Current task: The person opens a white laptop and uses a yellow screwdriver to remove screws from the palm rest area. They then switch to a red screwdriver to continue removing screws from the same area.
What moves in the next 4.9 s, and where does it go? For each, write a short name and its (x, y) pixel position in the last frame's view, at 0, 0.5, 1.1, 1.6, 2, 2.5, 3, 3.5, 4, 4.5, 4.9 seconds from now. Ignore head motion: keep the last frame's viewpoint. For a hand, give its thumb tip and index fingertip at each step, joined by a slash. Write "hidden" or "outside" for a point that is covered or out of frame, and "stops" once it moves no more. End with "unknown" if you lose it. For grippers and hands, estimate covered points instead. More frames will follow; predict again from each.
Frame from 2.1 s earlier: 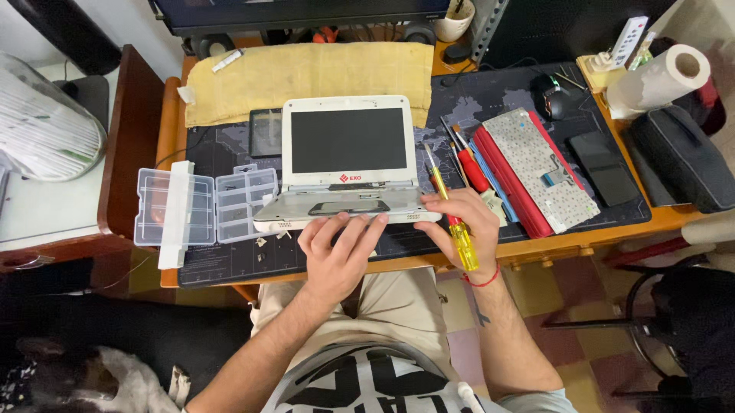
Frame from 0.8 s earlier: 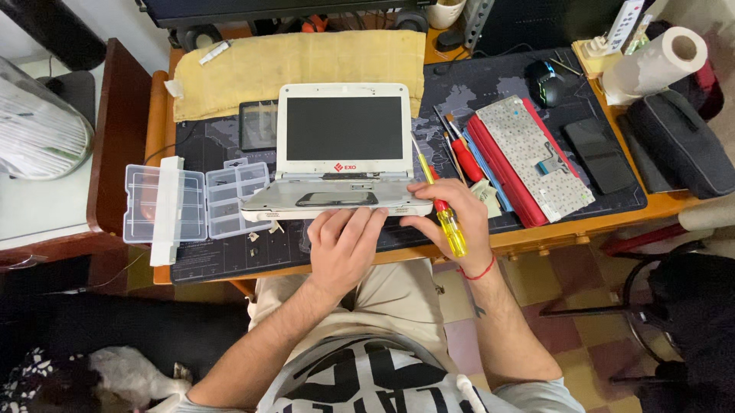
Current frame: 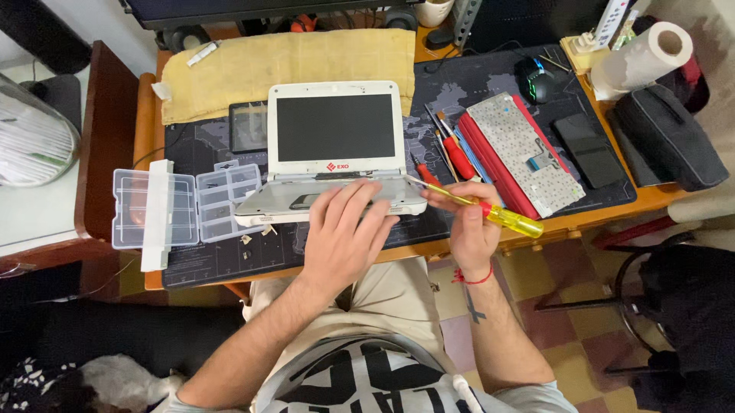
yellow-handled screwdriver: (481, 206) (467, 219) (500, 214) (490, 221) (487, 218) (484, 220) (478, 228) (480, 236) (482, 227) (468, 228) (450, 263)
right hand: (480, 204)/(455, 193) (444, 206)/(443, 198) (473, 213)/(455, 207) (460, 221)/(446, 214) (448, 213)/(441, 213) (443, 216)/(437, 216) (438, 223)/(432, 220) (440, 229)/(432, 223) (443, 222)/(433, 216) (425, 222)/(419, 218) (412, 236)/(409, 231)

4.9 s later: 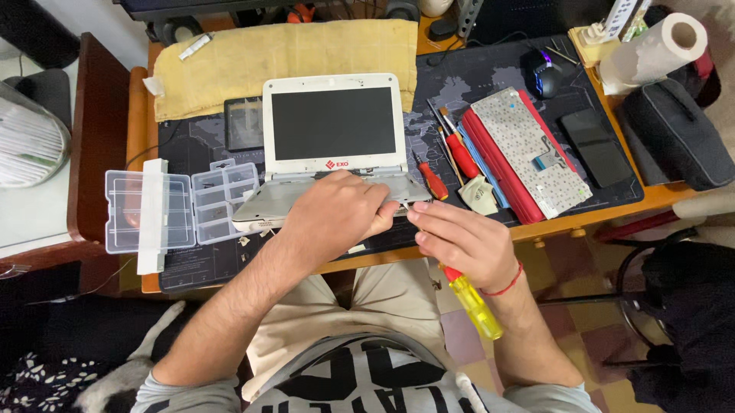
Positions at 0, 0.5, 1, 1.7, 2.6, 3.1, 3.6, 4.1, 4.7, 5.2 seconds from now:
yellow-handled screwdriver: (451, 272) (470, 235) (466, 232) (459, 244) (457, 256) (450, 256) (470, 240) (440, 272) (468, 232) (489, 227)
left hand: (392, 203)/(375, 205) (392, 204)/(375, 205) (393, 208)/(384, 200) (360, 213)/(338, 189) (360, 212)/(342, 187) (361, 211)/(342, 186) (358, 214)/(343, 188) (360, 212)/(347, 186) stops
right hand: (412, 243)/(409, 238) (424, 228)/(421, 225) (416, 226)/(415, 226) (423, 230)/(417, 230) (418, 233)/(414, 233) (423, 243)/(413, 237) (446, 242)/(429, 233) (406, 247)/(404, 244) (427, 224)/(426, 223) (449, 226)/(441, 223)

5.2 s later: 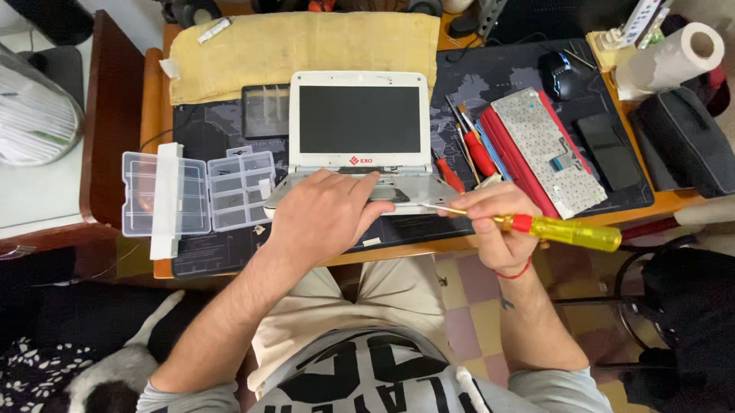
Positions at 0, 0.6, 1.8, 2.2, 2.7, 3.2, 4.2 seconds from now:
yellow-handled screwdriver: (520, 223) (513, 222) (516, 237) (480, 278) (505, 258) (526, 248) (558, 210)
left hand: (387, 206)/(374, 176) (406, 211)/(385, 202) (410, 210)/(385, 199) (415, 208)/(389, 197) (416, 208)/(387, 197) (417, 212)/(388, 199) (423, 211)/(391, 199)
right hand: (479, 221)/(469, 217) (497, 221)/(477, 217) (487, 237)/(467, 227) (443, 261)/(442, 249) (454, 242)/(451, 228) (480, 232)/(474, 227) (530, 206)/(502, 213)

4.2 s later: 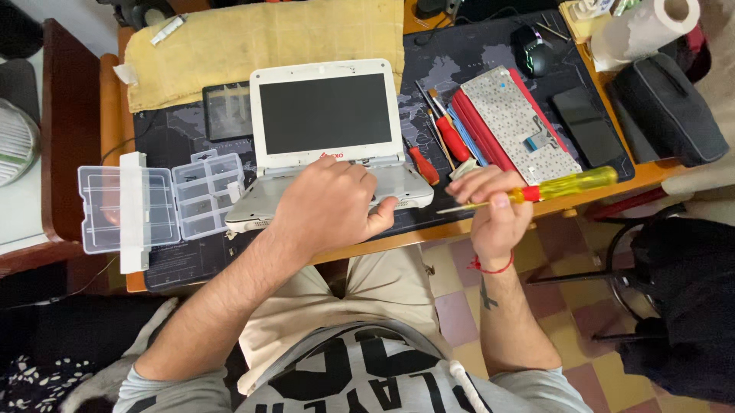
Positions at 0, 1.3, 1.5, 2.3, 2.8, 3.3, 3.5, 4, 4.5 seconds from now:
white EXO laptop: (327, 147) (334, 148) (333, 148) (331, 148) (328, 147) (314, 148) (312, 150) (303, 153) (302, 153)
yellow-handled screwdriver: (529, 194) (449, 235) (448, 235) (448, 231) (450, 224) (464, 223) (497, 242) (416, 223) (405, 219)
left hand: (392, 204)/(361, 194) (396, 212)/(367, 206) (396, 211)/(367, 205) (397, 209)/(366, 198) (335, 196)/(332, 189) (282, 204)/(288, 195) (286, 209)/(287, 198) (294, 214)/(290, 197) (304, 222)/(304, 212)
right hand: (500, 192)/(474, 200) (404, 215)/(430, 205) (406, 211)/(429, 205) (406, 208)/(428, 201) (408, 200)/(433, 194) (419, 208)/(455, 195) (497, 235)/(463, 200) (365, 221)/(376, 193) (369, 197)/(371, 186)

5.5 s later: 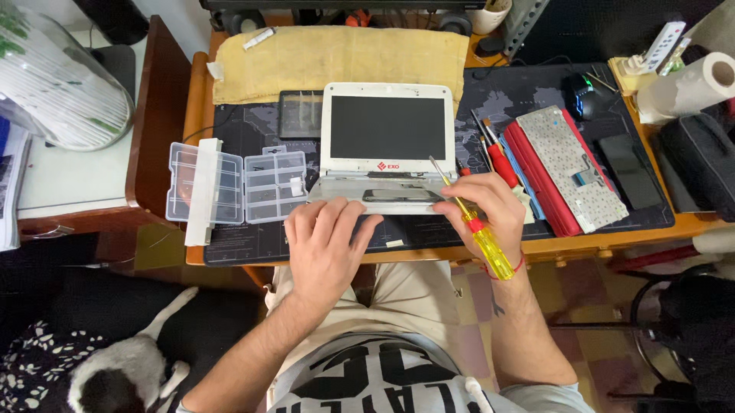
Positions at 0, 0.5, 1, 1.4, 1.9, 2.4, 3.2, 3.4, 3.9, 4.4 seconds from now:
yellow-handled screwdriver: (474, 223) (474, 222) (490, 223) (485, 233) (478, 266) (490, 258) (493, 241) (494, 241) (493, 227) (484, 239)
left hand: (373, 215)/(360, 208) (359, 214)/(317, 170) (375, 224)/(344, 195) (369, 213)/(370, 202) (375, 213)/(375, 205) (380, 216)/(370, 208) (388, 210)/(367, 203) stops
right hand: (437, 199)/(441, 189) (433, 202)/(437, 196) (444, 206)/(449, 200) (448, 211)/(451, 199) (420, 262)/(427, 237) (427, 240)/(436, 231) (451, 214)/(436, 224) (449, 216)/(437, 222) (448, 203)/(440, 214) (438, 210)/(449, 225)

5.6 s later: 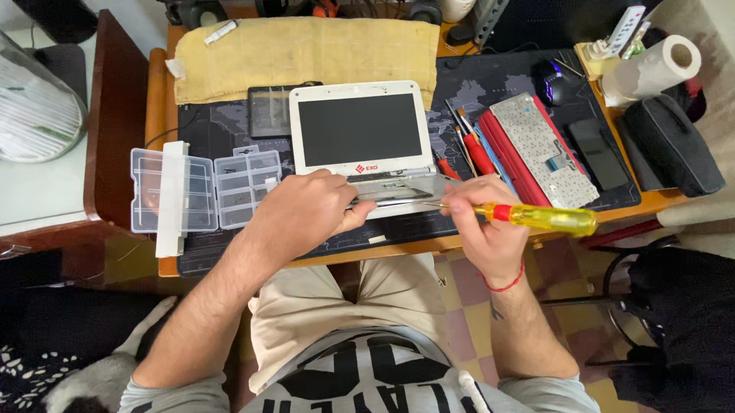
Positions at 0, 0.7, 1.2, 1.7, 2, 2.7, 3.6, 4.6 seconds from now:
yellow-handled screwdriver: (502, 212) (473, 220) (463, 264) (504, 210) (499, 213) (468, 271) (501, 212) (513, 226)
right hand: (451, 194)/(446, 208) (430, 198)/(439, 209) (422, 225)/(426, 221) (459, 191)/(450, 206) (455, 193)/(450, 209) (434, 229)/(438, 219) (455, 192)/(452, 204) (465, 202)/(457, 213)

